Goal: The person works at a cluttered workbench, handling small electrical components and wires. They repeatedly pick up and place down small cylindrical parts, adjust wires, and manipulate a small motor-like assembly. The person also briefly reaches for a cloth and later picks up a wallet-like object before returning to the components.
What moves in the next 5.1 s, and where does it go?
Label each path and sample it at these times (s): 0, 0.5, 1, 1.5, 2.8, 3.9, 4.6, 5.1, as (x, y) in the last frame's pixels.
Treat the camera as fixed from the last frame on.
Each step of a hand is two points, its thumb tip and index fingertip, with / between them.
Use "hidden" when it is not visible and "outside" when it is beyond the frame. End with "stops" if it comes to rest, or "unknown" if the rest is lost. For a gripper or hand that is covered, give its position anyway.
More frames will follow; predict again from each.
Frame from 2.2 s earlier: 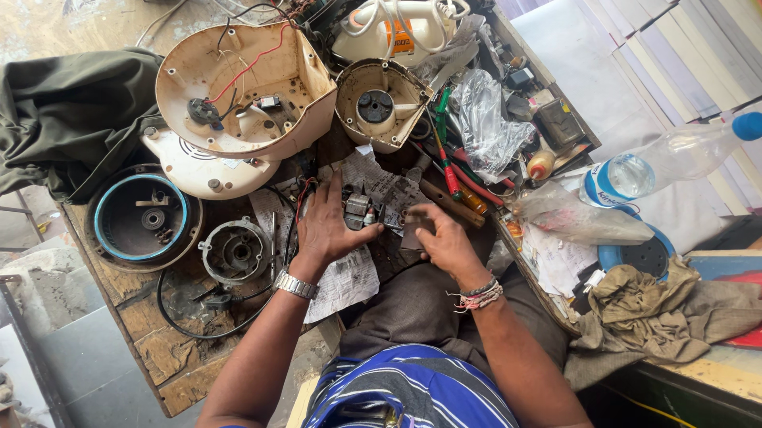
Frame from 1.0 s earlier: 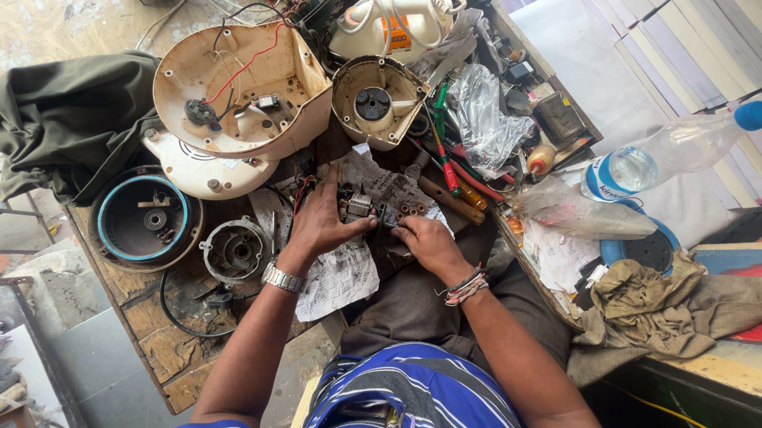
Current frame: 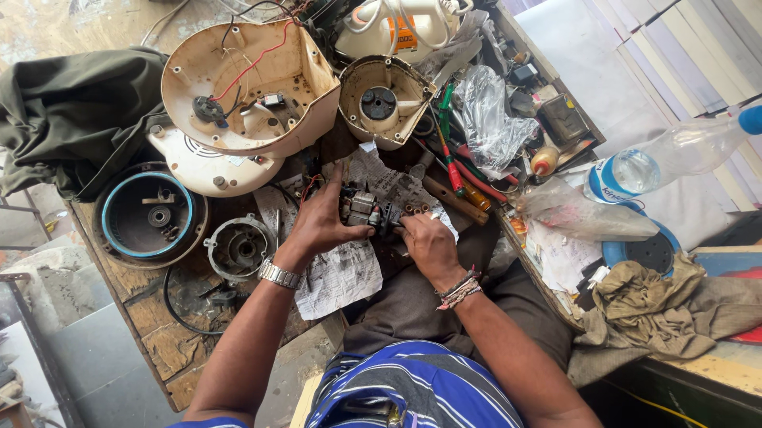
brown sandpaper piece: (400, 226) (410, 222) (404, 234) (396, 232) (392, 226) (397, 228) (426, 238) (427, 222)
left hand: (370, 236)/(336, 158) (369, 236)/(337, 162) (388, 230)/(343, 169) (381, 231)/(341, 165) (380, 223)/(333, 160) stops
right hand: (398, 231)/(403, 226) (409, 230)/(410, 215) (399, 242)/(401, 226) (393, 236)/(397, 228) (391, 228)/(397, 228) (389, 226)/(401, 232) (433, 211)/(418, 226) (424, 226)/(427, 207)

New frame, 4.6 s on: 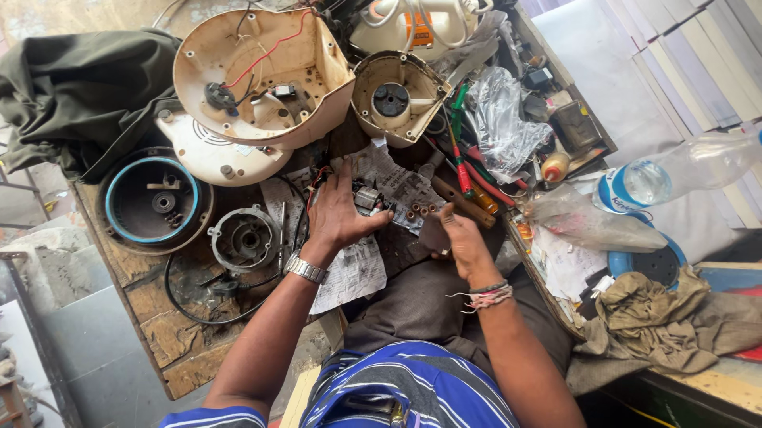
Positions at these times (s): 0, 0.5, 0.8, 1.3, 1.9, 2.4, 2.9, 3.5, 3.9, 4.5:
brown sandpaper piece: (433, 234) (435, 219) (409, 226) (414, 218) (400, 221) (399, 222) (400, 222) (412, 227) (406, 225) (402, 222)
right hand: (443, 208)/(426, 222) (432, 222)/(436, 203) (412, 228)/(408, 216) (400, 224)/(407, 212) (396, 229)/(399, 222) (395, 225)/(403, 223) (395, 222)/(406, 231) (401, 232)/(407, 219) (398, 228)/(403, 226) (395, 222)/(405, 226)

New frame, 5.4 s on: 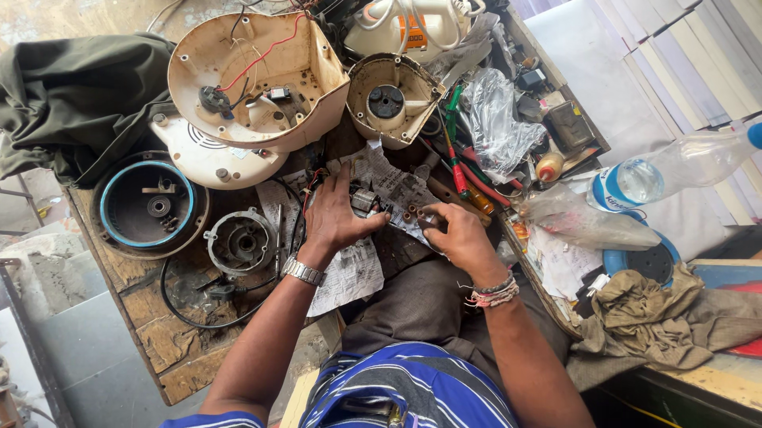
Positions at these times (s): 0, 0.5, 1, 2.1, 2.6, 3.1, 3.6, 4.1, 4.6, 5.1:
brown sandpaper piece: (429, 221) (396, 223) (399, 230) (397, 225) (398, 234) (394, 228) (416, 184) (439, 137) stops
small metal bushing: hidden hidden hidden hidden hidden hidden hidden (421, 211) (393, 221) (422, 218)
right hand: (423, 231)/(425, 211) (405, 238)/(396, 226) (405, 236)/(397, 229) (404, 241)/(397, 225) (404, 243)/(396, 228) (402, 244)/(394, 231) (423, 244)/(416, 235) (427, 211)/(429, 200) (392, 228)/(394, 222) (423, 223)/(426, 218)

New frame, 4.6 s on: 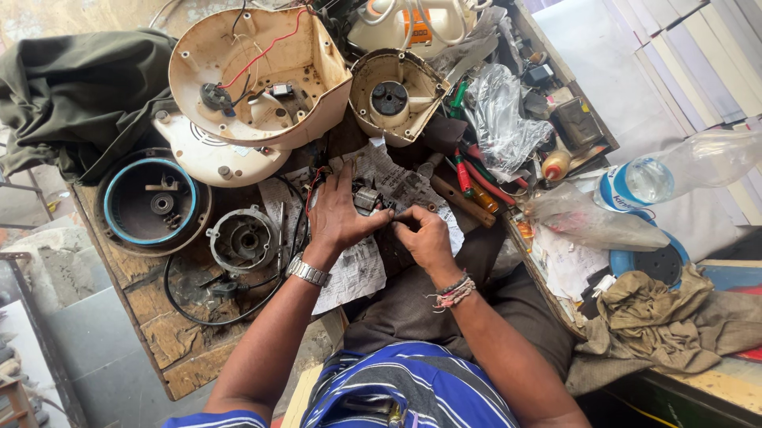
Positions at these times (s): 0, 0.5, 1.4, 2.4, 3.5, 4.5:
small metal bushing: (396, 218) (426, 215) (413, 228) (395, 222) stops
right hand: (396, 225)/(398, 219) (427, 221)/(430, 215) (413, 236)/(411, 221) (390, 228)/(402, 221) (389, 225)/(401, 222) (395, 210)/(393, 234)

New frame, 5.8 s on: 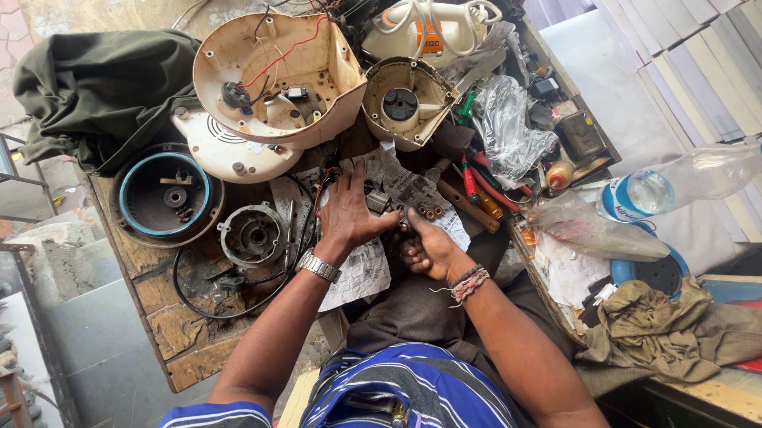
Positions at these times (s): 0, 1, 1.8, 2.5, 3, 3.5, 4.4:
left hand: (397, 218)/(358, 157) (387, 305)/(372, 249) (382, 301)/(379, 250) (390, 304)/(386, 249) (390, 302)/(385, 247) (389, 305)/(386, 251) outside/(592, 375)
right hand: (411, 210)/(404, 237) (530, 274)/(534, 265) (491, 271)/(489, 264) (410, 250)/(405, 248) (396, 245)/(387, 242) (400, 248)/(391, 245) (480, 266)/(464, 252)

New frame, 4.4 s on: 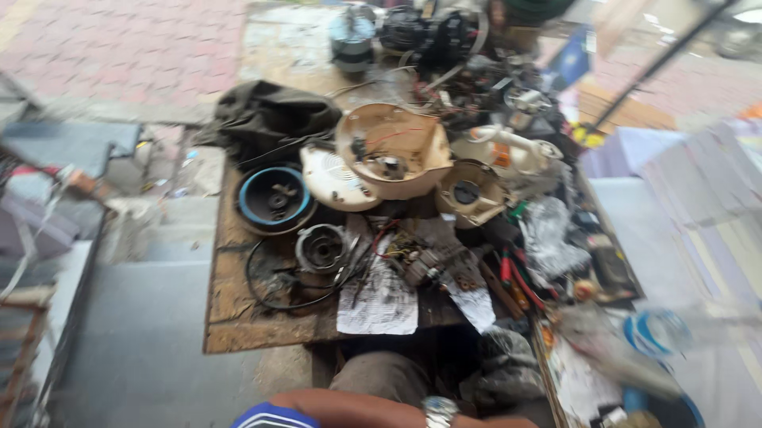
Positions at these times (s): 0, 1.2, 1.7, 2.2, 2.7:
left hand: outside/(565, 420) outside outside outside outside
right hand: (487, 335)/(475, 323) outside outside outside outside

